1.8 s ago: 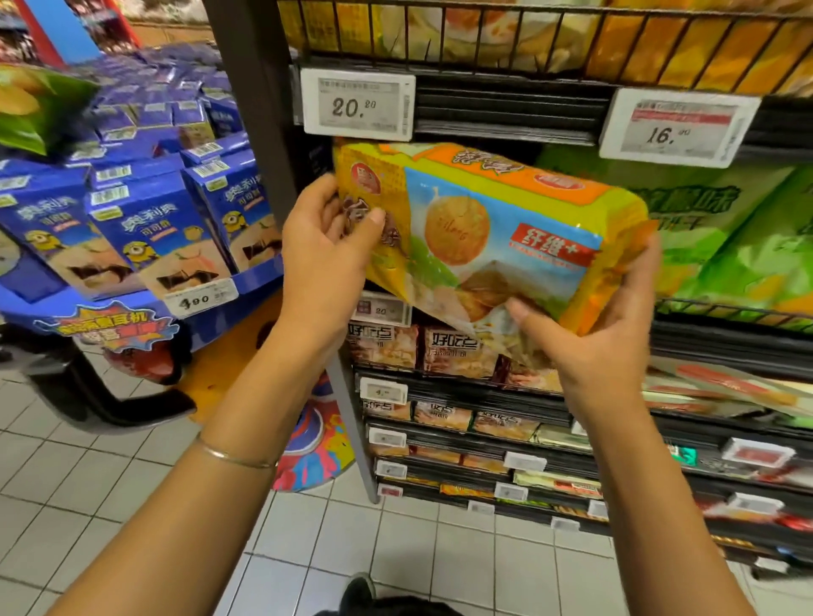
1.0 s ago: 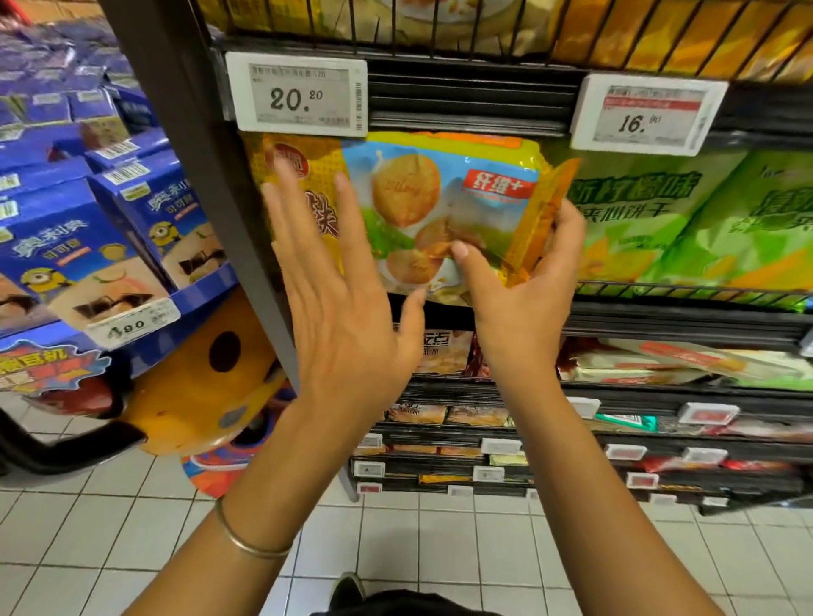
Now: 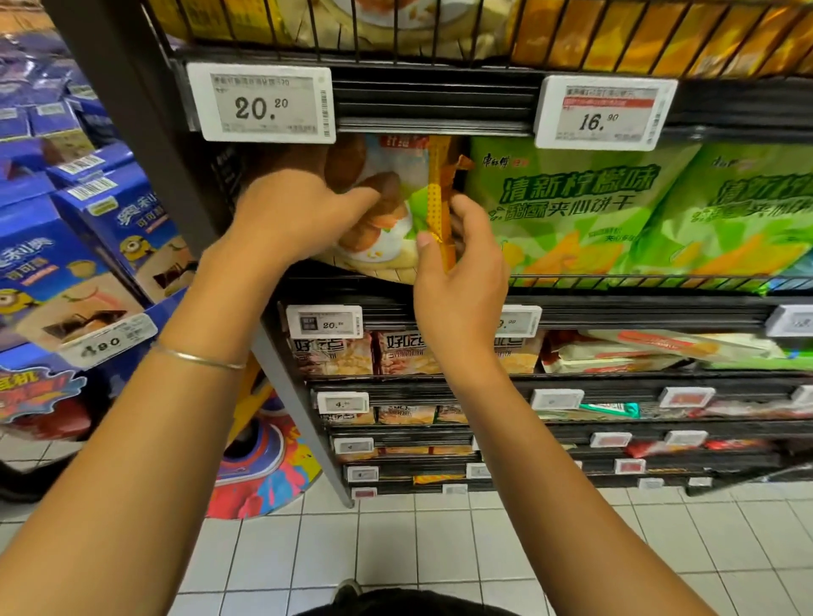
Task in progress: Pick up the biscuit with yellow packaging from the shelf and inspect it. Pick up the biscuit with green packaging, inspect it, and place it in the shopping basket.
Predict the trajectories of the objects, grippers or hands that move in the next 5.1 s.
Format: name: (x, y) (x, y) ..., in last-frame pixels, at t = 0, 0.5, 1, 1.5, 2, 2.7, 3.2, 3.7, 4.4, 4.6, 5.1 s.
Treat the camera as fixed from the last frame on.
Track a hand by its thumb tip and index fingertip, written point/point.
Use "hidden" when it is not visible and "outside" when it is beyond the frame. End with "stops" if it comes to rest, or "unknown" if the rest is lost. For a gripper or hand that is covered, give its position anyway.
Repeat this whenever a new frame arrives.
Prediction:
green lemon biscuit pack: (574, 210) (574, 210) (574, 210) (574, 210) (574, 210) (574, 210) (606, 199) (611, 208) (595, 274) (588, 300) (585, 336)
left hand: (384, 177)/(336, 159) (417, 166)/(358, 188) (420, 191)/(337, 181) (429, 186)/(333, 171) (427, 193)/(335, 194) (549, 254)/(475, 199) (561, 229)/(522, 181) (541, 225)/(492, 163) (524, 280)/(477, 243) (507, 298)/(479, 264) (466, 211)/(404, 194)
right hand: (430, 233)/(458, 195) (460, 231)/(464, 214) (455, 246)/(451, 243) (422, 271)/(462, 214) (494, 268)/(492, 245) (644, 235)/(659, 213) (649, 230)/(668, 184) (663, 237)/(684, 180) (660, 300)/(672, 254) (653, 307)/(625, 270) (641, 315)/(608, 290)

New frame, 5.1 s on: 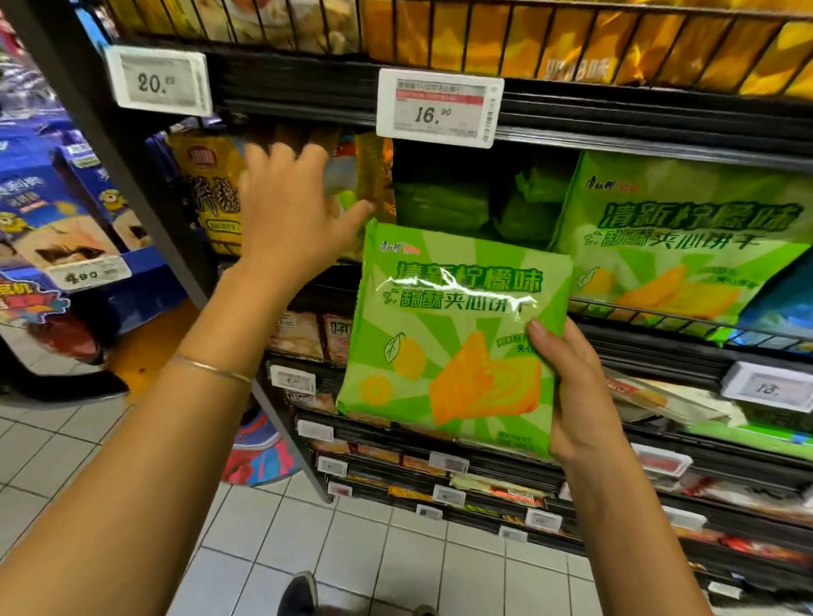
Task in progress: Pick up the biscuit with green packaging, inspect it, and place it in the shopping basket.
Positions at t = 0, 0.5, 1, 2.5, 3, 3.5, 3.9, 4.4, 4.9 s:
yellow biscuit pack: (273, 191) (272, 195) (273, 189) (292, 205) stops
green lemon biscuit pack: (455, 337) (452, 326) (454, 313) (332, 516) outside (249, 495) (257, 412) (270, 397) (264, 409)
left hand: (369, 202)/(314, 179) (370, 223)/(319, 189) (369, 241)/(306, 178) (279, 461)/(316, 467) (180, 563)/(242, 545) (185, 489)/(231, 481) (207, 428)/(235, 417) (205, 392)/(230, 407) (192, 405)/(225, 413)
right hand: (523, 329)/(515, 303) (523, 320)/(517, 299) (528, 316)/(516, 296) (397, 478)/(396, 455) outside/(324, 602) (370, 456)/(349, 460) (352, 278)/(362, 250) (356, 261)/(378, 267) (365, 269)/(374, 269)

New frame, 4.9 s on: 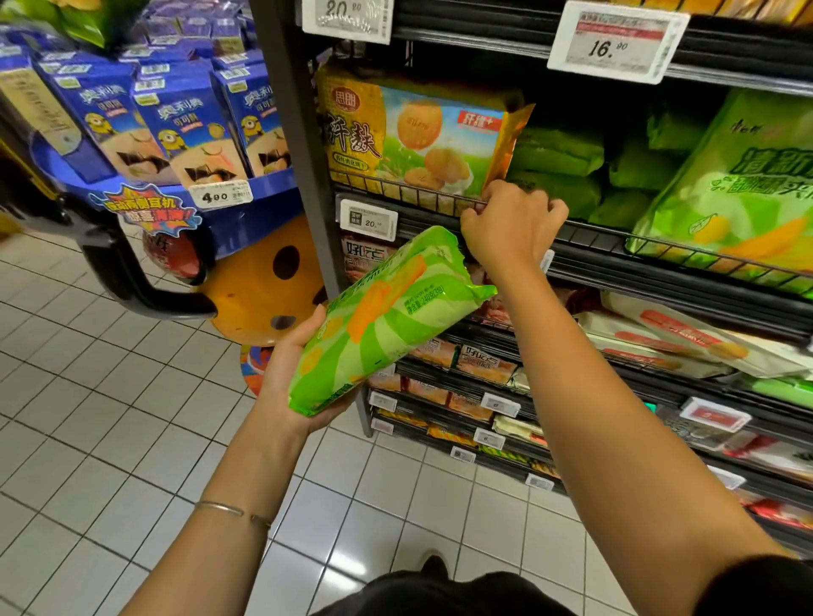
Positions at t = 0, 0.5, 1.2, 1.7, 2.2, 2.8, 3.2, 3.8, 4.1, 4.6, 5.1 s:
yellow biscuit pack: (417, 144) (413, 179) stops
green lemon biscuit pack: (384, 320) (393, 346) (418, 492) (504, 602) outside outside outside outside outside outside outside
left hand: (331, 308)/(352, 320) (329, 313)/(359, 313) (332, 426)/(386, 440) (491, 574)/(462, 476) outside/(513, 539) outside outside outside outside outside outside
right hand: (475, 206)/(481, 208) (482, 262)/(477, 263) (517, 459)/(489, 446) (489, 606)/outside outside outside outside outside outside outside outside

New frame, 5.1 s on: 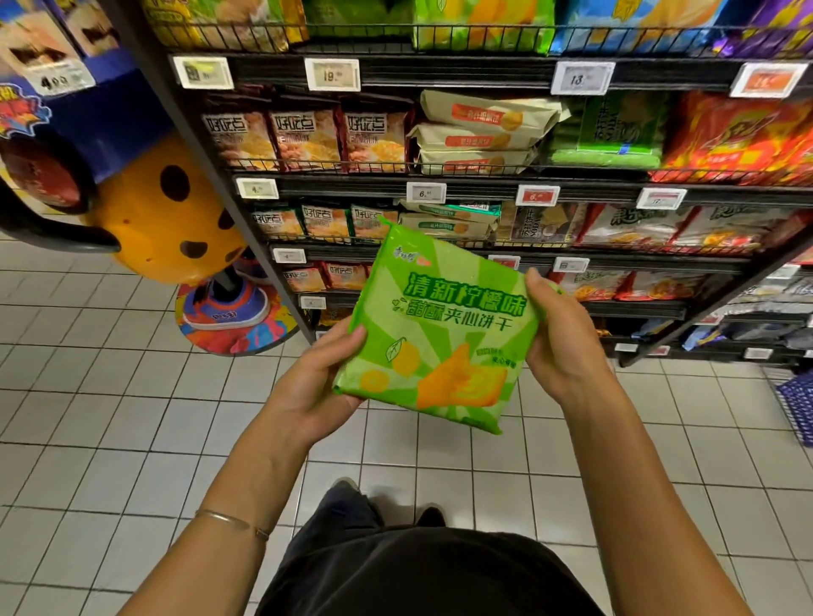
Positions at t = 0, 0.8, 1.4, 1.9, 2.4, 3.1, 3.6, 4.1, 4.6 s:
green lemon biscuit pack: (441, 328) (418, 334) (430, 339) (433, 351) (439, 359) (450, 355) (435, 348) (434, 343) (444, 367)
left hand: (371, 332)/(389, 313) (322, 310)/(375, 323) (387, 341)/(431, 373) unknown
right hand: (522, 278)/(507, 280) (533, 279)/(507, 273) (512, 248)/(506, 221) (519, 255)/(504, 234) (514, 265)/(514, 259) (532, 273)/(513, 268) (522, 316)/(509, 305) (533, 277)/(515, 294) (528, 280)/(504, 294)

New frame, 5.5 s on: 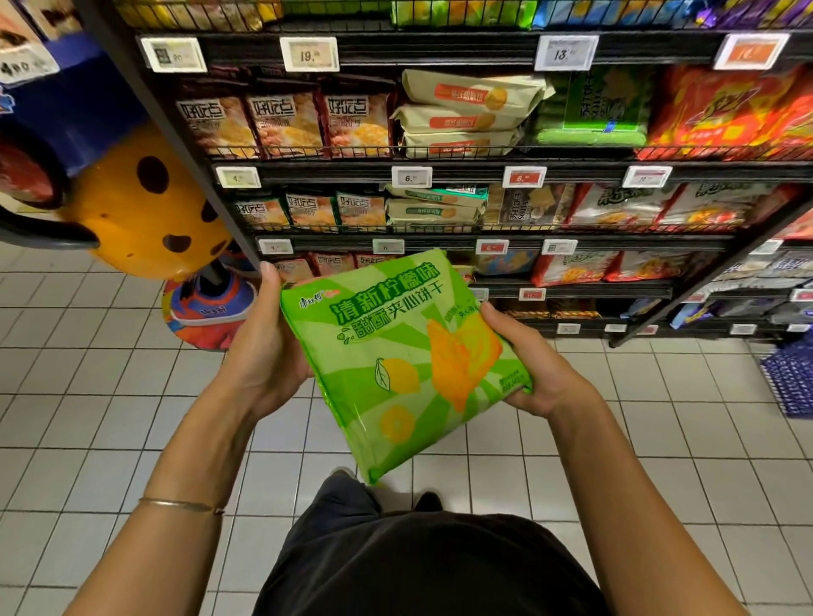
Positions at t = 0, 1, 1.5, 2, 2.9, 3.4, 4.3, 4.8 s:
green lemon biscuit pack: (404, 359) (416, 331) (407, 337) (368, 320) (433, 326) (442, 327) (411, 285) (412, 306)
left hand: (275, 262)/(353, 278) (362, 329)/(362, 291) (276, 276)/(345, 279) (393, 355)/(425, 350) (340, 309)/(360, 315) (350, 322)/(361, 316) (402, 280)/(424, 285) (331, 284)/(398, 294)
right hand: (477, 306)/(444, 314) (469, 377)/(471, 315) (476, 315)/(457, 311) (424, 319)/(441, 304) (491, 308)/(462, 297) (507, 308)/(477, 298) (467, 268)/(435, 260) (475, 292)/(448, 299)

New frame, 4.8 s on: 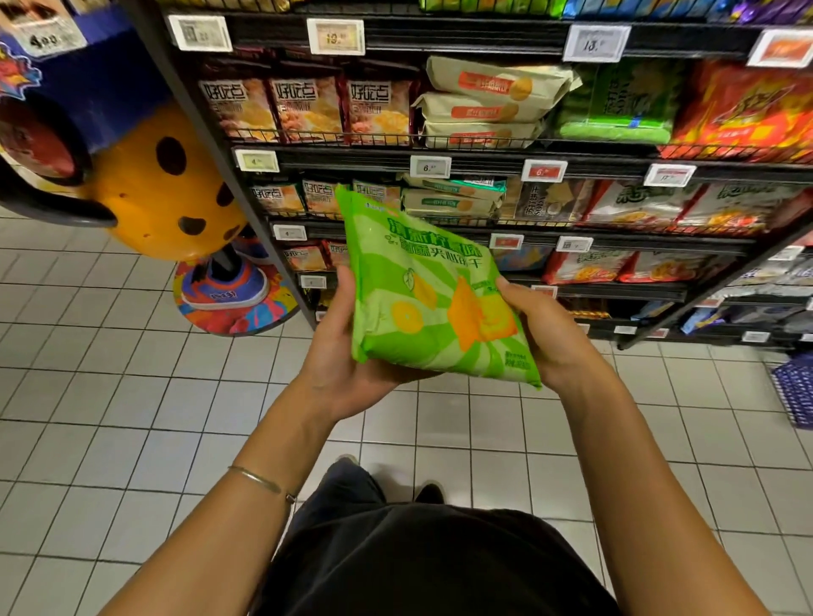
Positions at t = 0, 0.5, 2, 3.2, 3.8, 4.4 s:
green lemon biscuit pack: (432, 292) (429, 305) (445, 320) (417, 316) (412, 318) (402, 327)
left hand: (356, 264)/(419, 280) (353, 276)/(394, 274) (363, 302)/(404, 315) (346, 319)/(362, 290) (340, 310)/(357, 296) (318, 310)/(348, 303)
right hand: (495, 281)/(467, 287) (508, 266)/(490, 274) (518, 288)/(501, 287) (473, 324)/(475, 285) (475, 319)/(474, 272) (475, 287)/(460, 271)

